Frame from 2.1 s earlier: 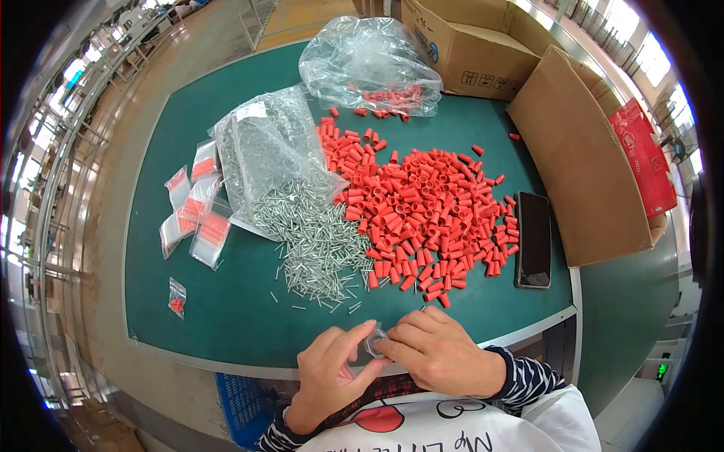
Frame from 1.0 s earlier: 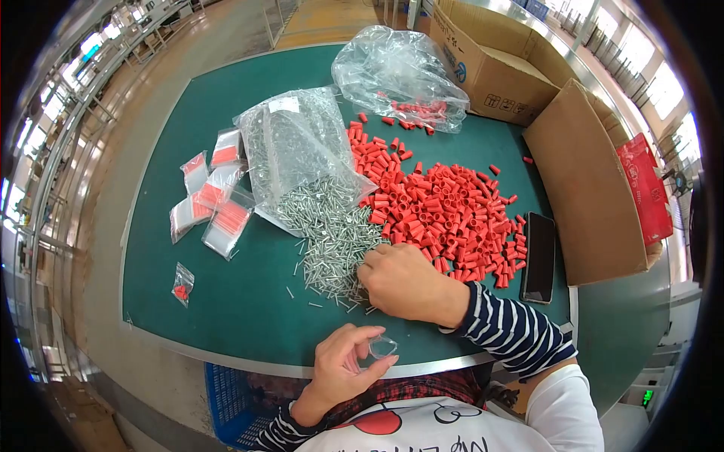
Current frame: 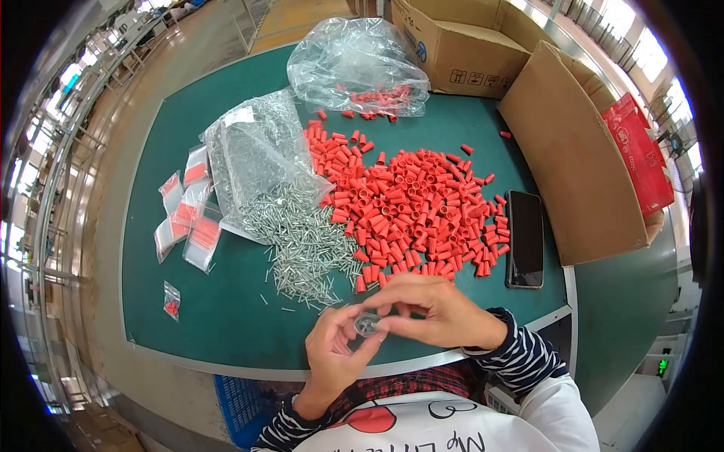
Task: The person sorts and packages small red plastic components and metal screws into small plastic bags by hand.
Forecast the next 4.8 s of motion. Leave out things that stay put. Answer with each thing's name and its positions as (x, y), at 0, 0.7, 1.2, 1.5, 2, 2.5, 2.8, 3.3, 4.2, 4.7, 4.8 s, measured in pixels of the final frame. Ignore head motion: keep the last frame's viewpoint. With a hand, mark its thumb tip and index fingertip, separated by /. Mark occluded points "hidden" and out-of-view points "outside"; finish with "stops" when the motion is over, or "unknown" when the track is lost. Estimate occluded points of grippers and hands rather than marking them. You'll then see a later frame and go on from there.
small clear zip bag: (366, 325) (373, 324) (373, 324) (369, 322) (368, 324) (367, 326) (366, 328) (378, 330) (377, 343) (350, 354) (349, 356)
left hand: (383, 335)/(360, 303) (383, 333)/(363, 304) (383, 337)/(359, 304) (383, 335)/(356, 304) (382, 336)/(356, 306) (386, 336)/(357, 305) (386, 340)/(353, 311) (371, 339)/(362, 330) (369, 347)/(364, 341) (337, 368)/(326, 356) (338, 370)/(330, 359)
right hand: (385, 322)/(371, 305) (395, 255)/(385, 240) (374, 336)/(361, 307) (397, 320)/(380, 298) (382, 302)/(373, 288) (379, 342)/(364, 322) (386, 338)/(373, 316) (388, 330)/(387, 324) (386, 346)/(385, 342) (346, 363)/(345, 357) (346, 366)/(345, 360)

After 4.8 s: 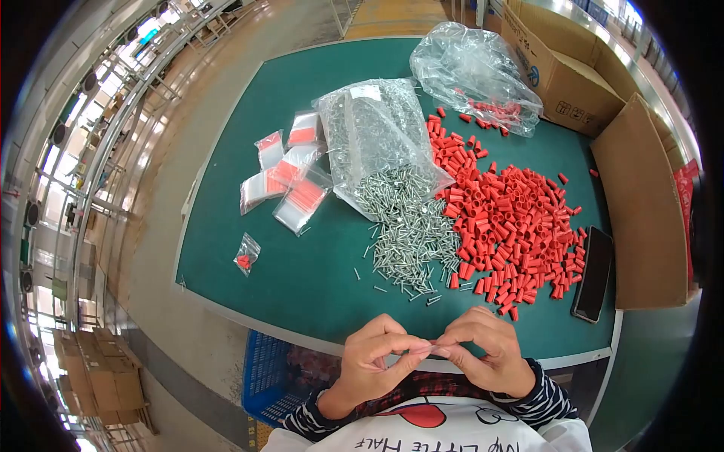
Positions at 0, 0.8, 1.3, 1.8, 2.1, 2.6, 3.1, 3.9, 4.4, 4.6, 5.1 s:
small clear zip bag: (433, 346) (329, 313) (246, 282) stops
small clear zip bag: hidden hidden hidden hidden hidden hidden hidden (438, 321) (434, 318) (443, 316) (463, 315)
stack of empty clear zip bags: hidden hidden hidden hidden hidden hidden hidden (430, 313) (428, 313) (431, 315) (415, 318)
handful of red plastic caps: (454, 153) (454, 153) (454, 153) (454, 153) (441, 139) (475, 177) (491, 187) hidden hidden hidden hidden
left hand: (427, 355)/(426, 343) (312, 304)/(304, 306) (307, 243)/(303, 228) (361, 245)/(360, 235) (396, 242)/(393, 233) (410, 243)/(408, 231) (398, 257)/(403, 250) (410, 281)/(424, 274) (400, 280)/(417, 269) (409, 280)/(424, 268) (444, 309)/(443, 296)
right hand: (440, 352)/(443, 346) (395, 329)/(392, 316) (446, 321)/(443, 312) (502, 230)/(503, 217) (437, 149)/(434, 128) (473, 190)/(468, 177) (486, 287)/(483, 268) (438, 328)/(443, 318) (447, 320)/(442, 315) (452, 314)/(450, 307) (473, 305)/(465, 306)

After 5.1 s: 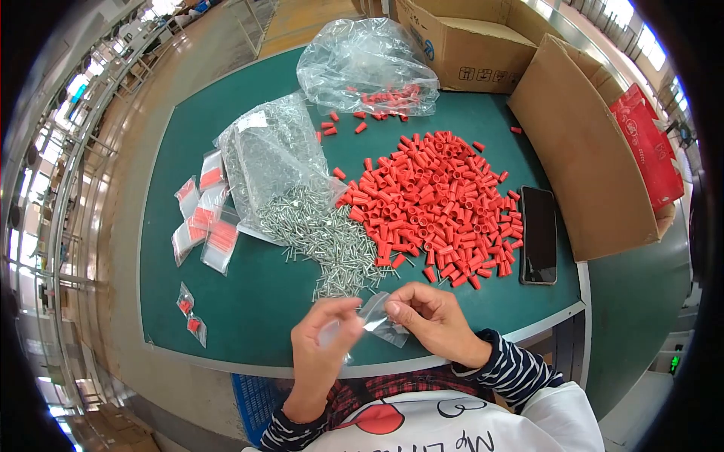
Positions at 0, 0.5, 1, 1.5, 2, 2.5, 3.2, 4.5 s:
small clear zip bag: (382, 320) (384, 331) (368, 324) (367, 326) (375, 327) (378, 330) (380, 345) (378, 331)
stack of empty clear zip bags: (331, 334) (339, 339) (340, 342) (339, 347) hidden hidden hidden hidden
left hand: (358, 320)/(356, 306) (367, 332)/(371, 320) (370, 332)/(373, 331) (370, 335)/(371, 332) (381, 339)/(373, 342) (376, 339)/(370, 345) (391, 360)/(386, 321) (388, 343)/(375, 314)
right hand: (388, 309)/(384, 310) (389, 328)/(388, 321) (387, 339)/(385, 325) (382, 347)/(380, 329) (395, 342)/(396, 335) (399, 349)/(394, 339) (409, 368)/(385, 349) (376, 279)/(369, 270)

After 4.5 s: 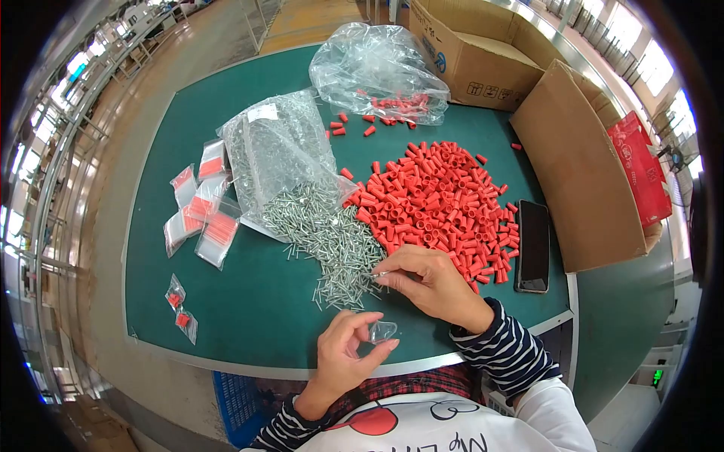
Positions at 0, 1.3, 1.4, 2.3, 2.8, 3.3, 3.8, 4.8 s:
small clear zip bag: (382, 332) (396, 325) (397, 324) (397, 318) (396, 321) (390, 330) (391, 328) (238, 329)
pair of red plastic caps: hidden (431, 265) (431, 266) (408, 288) hidden hidden hidden (241, 330)
pinch of metal screws: (379, 275) (400, 326) (402, 325) hidden hidden hidden hidden hidden
left hand: (391, 344)/(381, 315) (410, 331)/(398, 304) (413, 330)/(400, 305) (408, 327)/(393, 298) (409, 328)/(396, 302) (417, 341)/(382, 318) (387, 333)/(383, 325) (224, 326)/(216, 311)
right hand: (385, 280)/(378, 270) (443, 291)/(435, 273) (439, 291)/(431, 275) (419, 301)/(412, 285) (420, 334)/(410, 317) (406, 341)/(396, 322) (412, 330)/(407, 319) (397, 337)/(395, 328)

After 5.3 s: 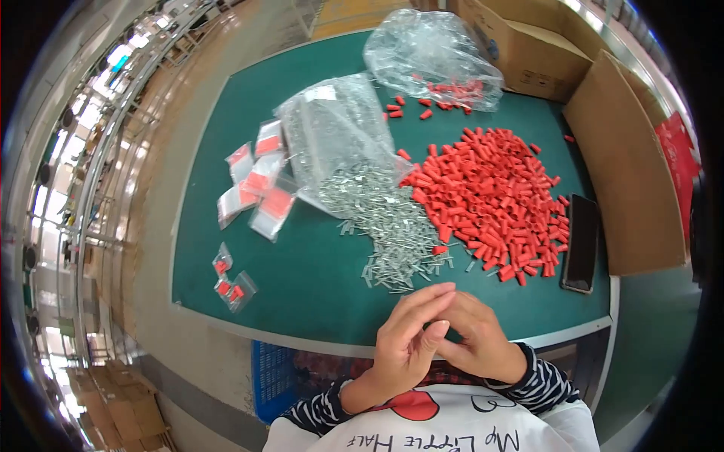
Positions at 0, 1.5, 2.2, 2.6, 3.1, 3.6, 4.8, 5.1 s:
small clear zip bag: hidden (456, 298) (428, 306) (446, 306) (436, 316) (441, 322) (421, 315) (434, 310)
pinch of metal screws: hidden hidden hidden hidden hidden hidden (433, 275) (454, 280)
left hand: (448, 325)/(449, 295) (436, 313)/(434, 312) (437, 318)/(431, 318) (441, 323)/(433, 326) (432, 325)/(425, 329) (439, 339)/(444, 302) (431, 326)/(418, 302) (445, 321)/(432, 296)
right hand: (427, 335)/(426, 316) (462, 321)/(468, 304) (444, 332)/(444, 314) (458, 324)/(459, 317) (458, 339)/(451, 322) (464, 350)/(444, 325) (443, 283)/(443, 273) (453, 289)/(454, 284)

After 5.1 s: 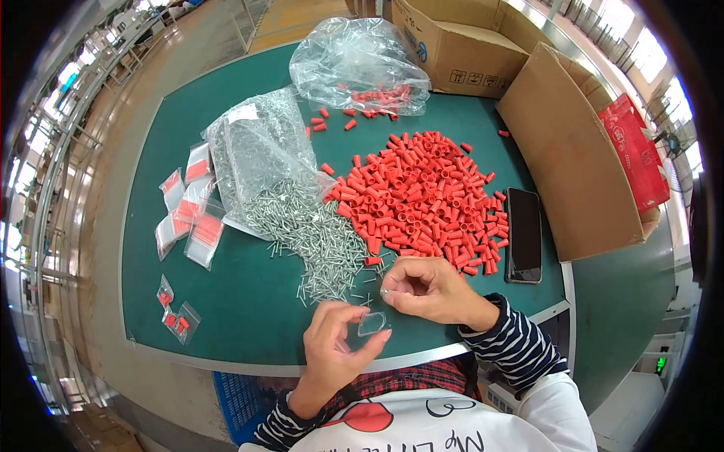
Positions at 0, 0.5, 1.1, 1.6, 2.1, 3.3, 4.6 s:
small clear zip bag: (371, 324) (379, 319) (395, 315) (388, 323) (386, 319) (378, 318) (380, 312)
pinch of metal screws: (386, 293) (387, 314) hidden hidden hidden hidden hidden
left hand: (385, 333)/(366, 310) (392, 325)/(377, 307) (403, 338)/(394, 300) (403, 340)/(391, 305) (398, 331)/(380, 304) (399, 317)/(379, 293) (372, 317)/(366, 310)
right hand: (386, 302)/(388, 296) (410, 324)/(395, 312) (418, 336)/(403, 326) (417, 332)/(403, 327) (374, 270)/(368, 252) (392, 326)/(381, 312) (391, 311)/(391, 305)

